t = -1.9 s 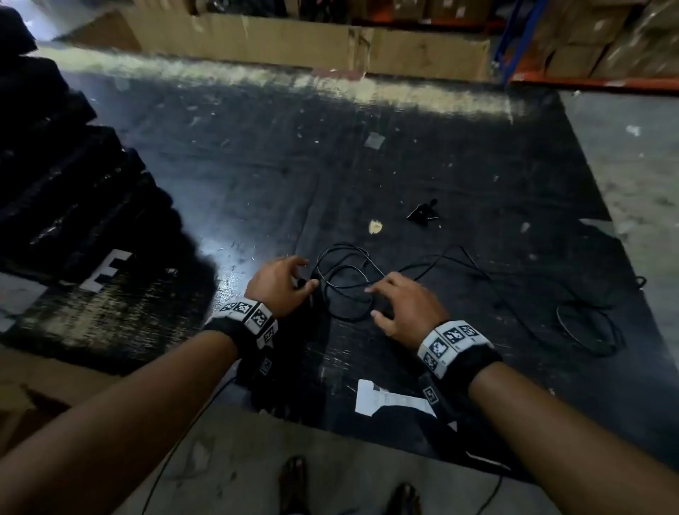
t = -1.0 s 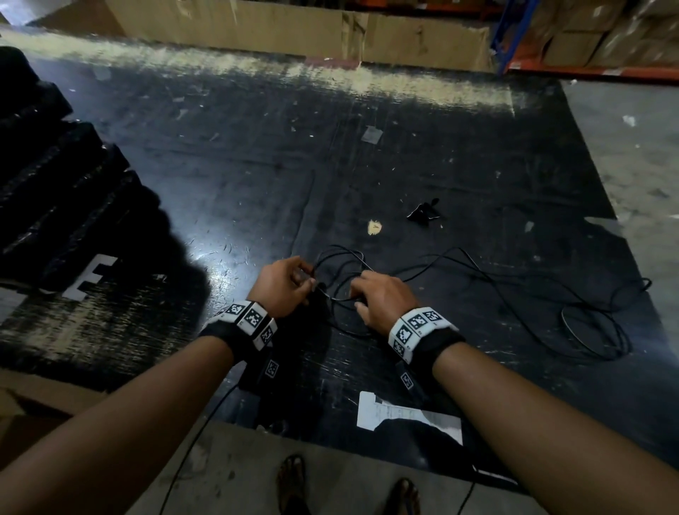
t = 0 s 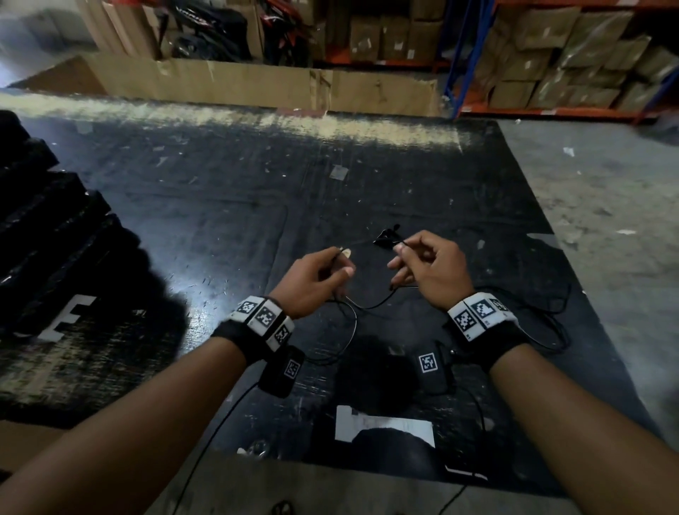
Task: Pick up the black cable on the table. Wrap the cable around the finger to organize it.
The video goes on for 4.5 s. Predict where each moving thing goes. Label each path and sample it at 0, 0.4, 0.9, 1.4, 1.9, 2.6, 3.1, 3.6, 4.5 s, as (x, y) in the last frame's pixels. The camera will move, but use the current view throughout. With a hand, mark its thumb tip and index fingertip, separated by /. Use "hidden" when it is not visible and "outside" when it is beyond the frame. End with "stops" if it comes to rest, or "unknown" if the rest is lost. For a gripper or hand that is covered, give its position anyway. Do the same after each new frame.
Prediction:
black cable: (359, 306) (361, 307) (353, 304) (350, 302) (355, 307) (358, 301) (345, 208) (344, 222) (362, 219)
left hand: (350, 269)/(350, 274) (335, 249)/(349, 262) (346, 239)/(360, 259) (304, 179)/(340, 168) (247, 127)/(276, 104) (368, 233)/(406, 235) (268, 50)/(314, 17) (333, 177)/(365, 182) (362, 165)/(402, 151)
right hand: (401, 248)/(400, 256) (407, 266)/(410, 255) (386, 227)/(374, 219) (364, 263)/(345, 252) (392, 266)/(385, 281) (408, 153)/(400, 157) (365, 254)/(345, 262) (384, 200)/(392, 209) (353, 255)/(342, 277)

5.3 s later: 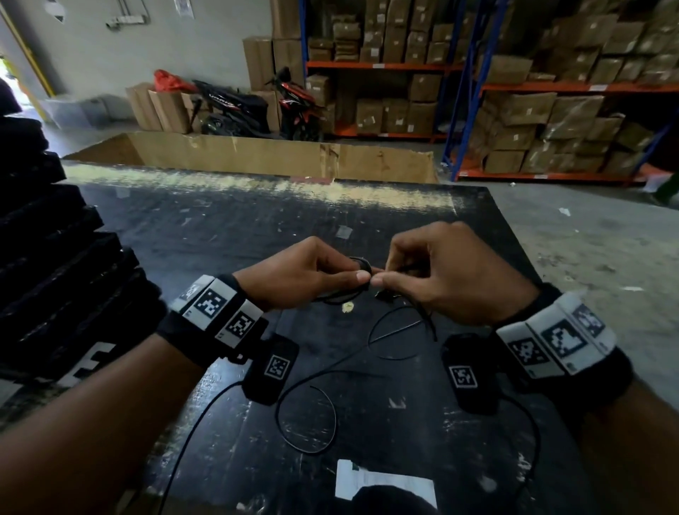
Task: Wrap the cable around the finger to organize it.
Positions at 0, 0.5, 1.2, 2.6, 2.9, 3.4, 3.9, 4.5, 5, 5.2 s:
black cable: (355, 289) (344, 310) (317, 232) (311, 255) (332, 289) (321, 215) (320, 237) (344, 274) (307, 216) (303, 252)
left hand: (366, 275)/(366, 299) (338, 280)/(373, 288) (315, 201)/(335, 197) (311, 229)/(332, 238) (330, 264)/(356, 275) (296, 177)/(335, 163) (319, 215)/(334, 225) (333, 239)/(372, 239) (291, 189)/(318, 182) (299, 227)/(313, 237)
right hand: (370, 279)/(389, 284) (377, 254)/(389, 262) (347, 300)/(347, 320) (357, 279)/(364, 285) (361, 242)/(369, 238) (350, 269)/(335, 288) (351, 282)/(353, 295) (370, 237)/(360, 247) (340, 303)/(345, 324) (359, 272)/(364, 294)

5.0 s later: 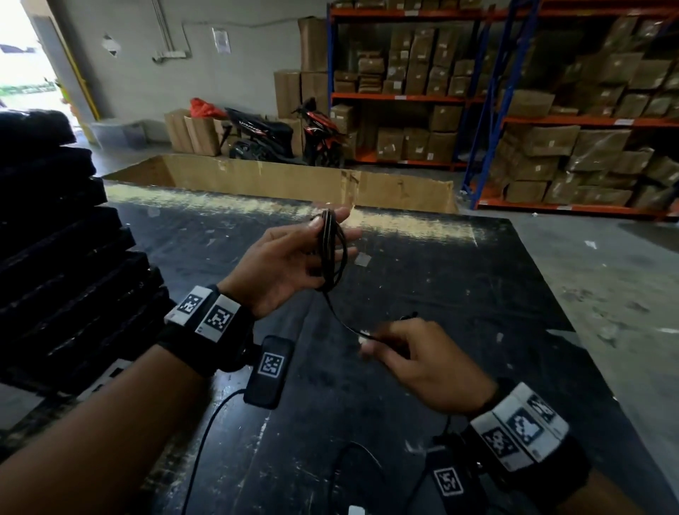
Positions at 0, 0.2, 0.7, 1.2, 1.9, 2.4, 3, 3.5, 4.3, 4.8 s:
black cable: (332, 253) (326, 289) (364, 338) (324, 265) (368, 343) (336, 276) (356, 348) (363, 356) (374, 388) (379, 423)
left hand: (319, 226)/(344, 219) (324, 263)/(336, 271) (354, 304)/(393, 313) (307, 231)/(339, 220) (356, 306)/(401, 308) (321, 245)/(351, 235) (361, 321)/(377, 351) (352, 311)/(367, 344) (367, 347)/(364, 375) (377, 375)/(366, 400)
right hand: (361, 342)/(365, 363) (383, 314)/(388, 336) (376, 270)/(372, 282) (361, 368)/(353, 380) (390, 271)/(381, 279) (361, 358)/(343, 354) (383, 316)/(387, 315) (389, 316)/(373, 313) (388, 360)/(388, 343) (384, 391)/(381, 380)

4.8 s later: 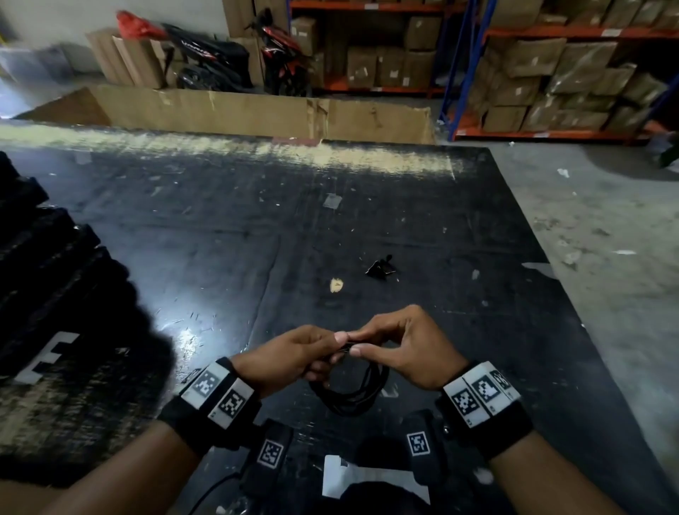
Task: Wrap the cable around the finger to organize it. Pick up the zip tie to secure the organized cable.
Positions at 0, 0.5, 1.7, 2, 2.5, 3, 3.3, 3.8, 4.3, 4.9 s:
black cable: (349, 382) (321, 342) (345, 312) (373, 306) (377, 319) (370, 329) (363, 341) (359, 360) (364, 377) (369, 336)
black cable tie: (378, 270) (375, 265) (381, 309) (367, 320) (366, 299) (374, 293) (370, 300) (375, 318) (381, 337) (356, 282)
left hand: (345, 332)/(334, 360) (311, 307)/(303, 333) (331, 291)/(334, 304) (356, 290)/(354, 296) (358, 305)/(353, 302) (355, 298)/(377, 293) (352, 298)/(370, 301) (363, 312)/(371, 328) (372, 330)/(360, 360) (361, 297)/(372, 304)
right hand: (354, 348)/(351, 336) (380, 272)/(378, 258) (385, 319)/(391, 313) (373, 324)/(378, 317) (375, 320)/(395, 324) (372, 319)/(389, 316) (366, 332)/(370, 316) (381, 334)/(386, 332) (383, 337)/(390, 335) (388, 318)/(388, 287)

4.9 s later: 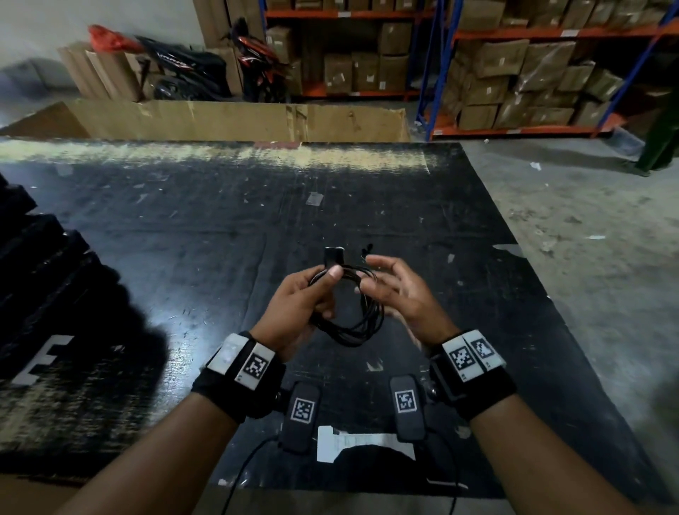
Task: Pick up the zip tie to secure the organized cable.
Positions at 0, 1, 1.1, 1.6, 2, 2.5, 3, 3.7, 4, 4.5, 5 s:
black cable: (349, 306) (354, 314) (352, 318) (354, 310) (340, 332) (309, 321) (302, 308) (351, 263) (357, 270) (352, 284) (353, 308)
black cable tie: (334, 258) (321, 331) (323, 333) (332, 344) (328, 368) (302, 354) (304, 341) hidden hidden hidden hidden
black cable tie: (367, 251) (367, 251) (367, 251) (367, 251) (367, 251) (366, 248) (359, 258) (356, 256) (352, 248) (353, 254) (363, 278)
left hand: (340, 271)/(350, 278) (344, 271)/(343, 256) (361, 280)/(359, 292) (340, 277)/(345, 304) (334, 288)/(332, 317) (296, 287)/(291, 304) (278, 285)/(285, 297) (339, 252)/(343, 276) (343, 260)/(347, 280) (337, 256)/(356, 253) (350, 274)/(364, 282)
right hand: (363, 285)/(364, 263) (364, 301)/(361, 294) (359, 298)/(357, 292) (360, 289)/(368, 280) (343, 312)/(352, 302) (369, 250)/(364, 237) (364, 252)/(360, 252) (353, 271)/(364, 269) (358, 270)/(373, 262) (355, 288)/(365, 282) (371, 281)/(374, 279)

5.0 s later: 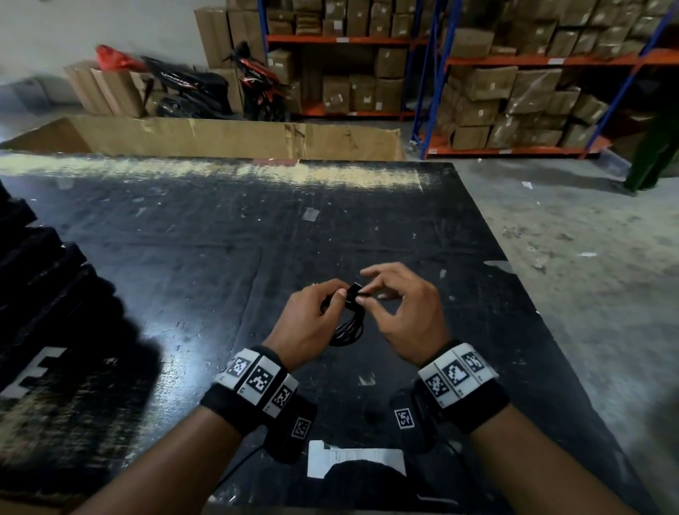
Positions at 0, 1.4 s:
black cable: (345, 322) (363, 328)
black cable tie: (354, 292) (337, 326)
left hand: (342, 288)/(355, 296) (334, 323)/(331, 318)
right hand: (362, 295)/(365, 294) (392, 322)/(394, 319)

